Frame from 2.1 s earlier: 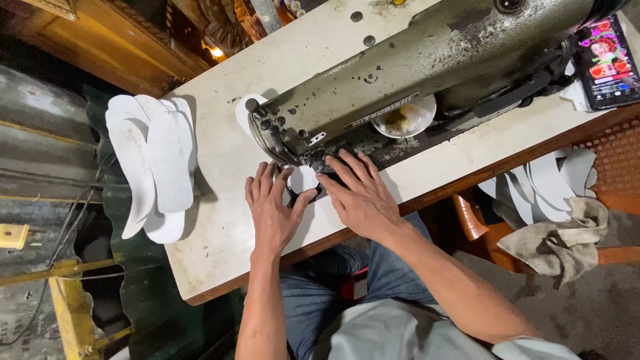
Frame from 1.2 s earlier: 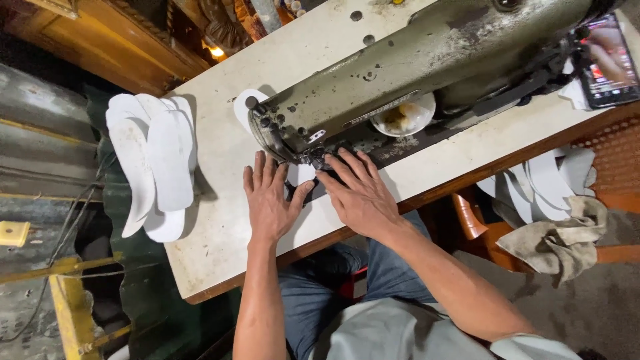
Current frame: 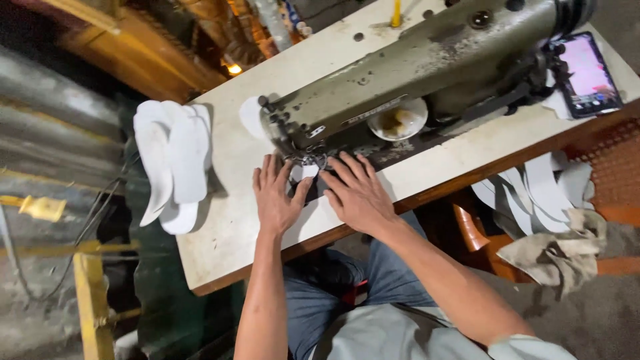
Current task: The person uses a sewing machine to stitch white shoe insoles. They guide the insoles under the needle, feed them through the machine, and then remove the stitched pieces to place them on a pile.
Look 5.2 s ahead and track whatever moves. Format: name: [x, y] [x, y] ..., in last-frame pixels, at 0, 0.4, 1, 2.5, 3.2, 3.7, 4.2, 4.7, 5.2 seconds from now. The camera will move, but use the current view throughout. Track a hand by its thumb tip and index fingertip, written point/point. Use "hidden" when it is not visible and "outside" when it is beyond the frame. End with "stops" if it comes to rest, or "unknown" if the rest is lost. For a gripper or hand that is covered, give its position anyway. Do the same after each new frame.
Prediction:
white shoe insole: [280, 141] [280, 146] [278, 151] [288, 154] [280, 151] [281, 149] [283, 143] [281, 143] [278, 147]
right hand: [326, 192]/[323, 177] [325, 194]/[323, 178] [327, 199]/[325, 181] [334, 211]/[338, 187] [597, 125]/[601, 111] [626, 48]/[639, 27] outside outside outside

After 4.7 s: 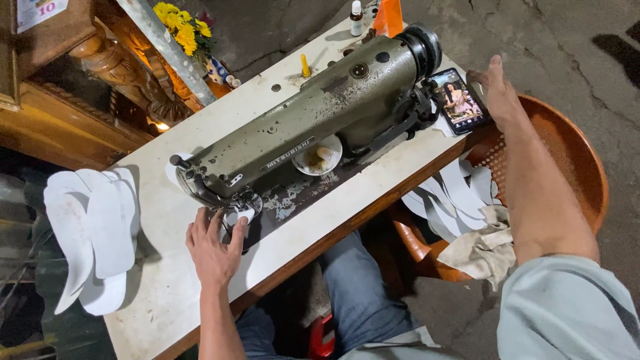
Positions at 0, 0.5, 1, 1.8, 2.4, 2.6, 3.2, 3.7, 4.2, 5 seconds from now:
white shoe insole: hidden hidden hidden hidden hidden [458, 191] [470, 192] [429, 222] [269, 287] [255, 291]
left hand: [242, 221]/[223, 212] [246, 223]/[225, 209] [250, 224]/[225, 212] [243, 224]/[222, 210] [245, 224]/[225, 215] [246, 230]/[225, 213] [243, 226]/[223, 217] [234, 228]/[206, 207] [236, 272]/[217, 237] [254, 268]/[242, 243]
right hand: [495, 57]/[488, 71] [540, 103]/[506, 109] [431, 231]/[436, 217] [458, 208]/[465, 199] [456, 210]/[469, 202] [455, 211]/[475, 195] [481, 202]/[488, 202] [441, 248]/[449, 234] [304, 306]/[290, 281] [276, 309]/[268, 280]

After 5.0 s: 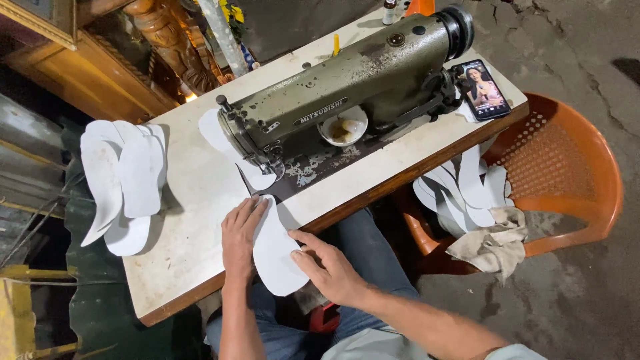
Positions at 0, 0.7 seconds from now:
right hand: [296, 254]/[288, 231] [388, 96]/[374, 79]

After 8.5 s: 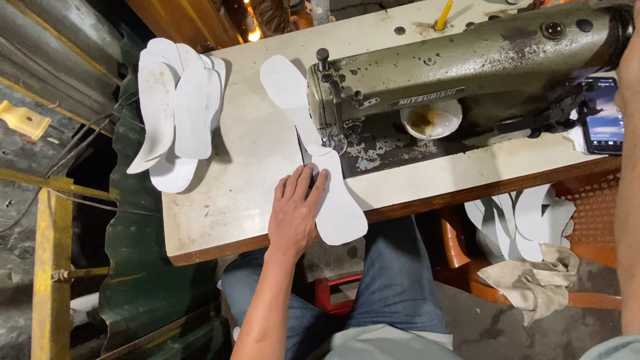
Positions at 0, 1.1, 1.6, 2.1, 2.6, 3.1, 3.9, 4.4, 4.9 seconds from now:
white shoe insole: [299, 110] [299, 110] [299, 110] [299, 110] [299, 110] [278, 89] [203, 107] [166, 92] [166, 92]
white shoe insole: [335, 197] [337, 201] [337, 196] [338, 197] [338, 193] [342, 186] [338, 183] stops
left hand: [328, 204]/[324, 172] [345, 241]/[340, 189] [362, 260]/[341, 195] [359, 253]/[342, 206] [330, 208]/[320, 179] [304, 134]/[296, 126] [177, 138]/[183, 132] [322, 224]/[304, 176] [362, 225]/[336, 192]
right hand: [630, 13]/outside [361, 203]/[341, 188] [361, 201]/[340, 188] [360, 197]/[341, 184] [361, 196]/[345, 186] [363, 195]/[349, 183] [354, 196]/[345, 183] [358, 196]/[347, 175] [364, 190]/[349, 173]

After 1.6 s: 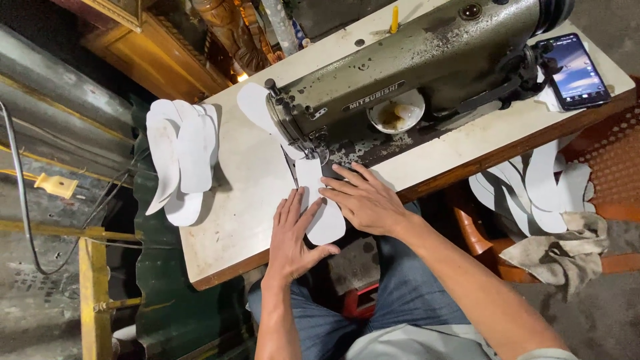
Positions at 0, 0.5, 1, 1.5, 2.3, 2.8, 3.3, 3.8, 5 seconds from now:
white shoe insole: [273, 124] [273, 124] [273, 124] [256, 117] [192, 148] [160, 143] stops
white shoe insole: [317, 200] [317, 201] [319, 197] [320, 191] [314, 188] [316, 186] [317, 184] [317, 178] [307, 166]
left hand: [346, 254]/[322, 199] [341, 248]/[324, 208] [310, 212]/[299, 188] [284, 152]/[278, 146] [170, 176]/[176, 170] [308, 228]/[281, 187] [344, 223]/[316, 197] [345, 212]/[318, 189] [320, 202]/[304, 180]
right hand: [340, 201]/[320, 192] [338, 197]/[321, 189] [340, 196]/[325, 190] [339, 194]/[326, 187] [330, 197]/[322, 187] [334, 196]/[322, 180] [340, 190]/[324, 177] [342, 188]/[325, 174] [337, 188]/[323, 180]

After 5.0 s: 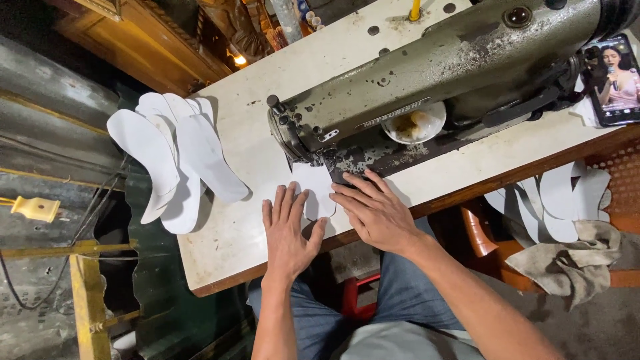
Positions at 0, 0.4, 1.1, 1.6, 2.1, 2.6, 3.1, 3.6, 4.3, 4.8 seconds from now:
white shoe insole: [312, 180] [310, 175] [308, 171] [307, 168] [304, 148] [297, 144] [293, 138] [285, 137] [266, 172] [277, 194]
left hand: [325, 219]/[308, 193] [319, 218]/[304, 189] [317, 212]/[302, 182] [318, 205]/[300, 175] [315, 198]/[299, 164] [318, 191]/[298, 164] [318, 183]/[292, 149] [318, 177]/[297, 167] [314, 196]/[296, 176] [322, 205]/[305, 187]
right hand: [344, 209]/[329, 198] [338, 208]/[331, 195] [329, 201]/[326, 185] stops

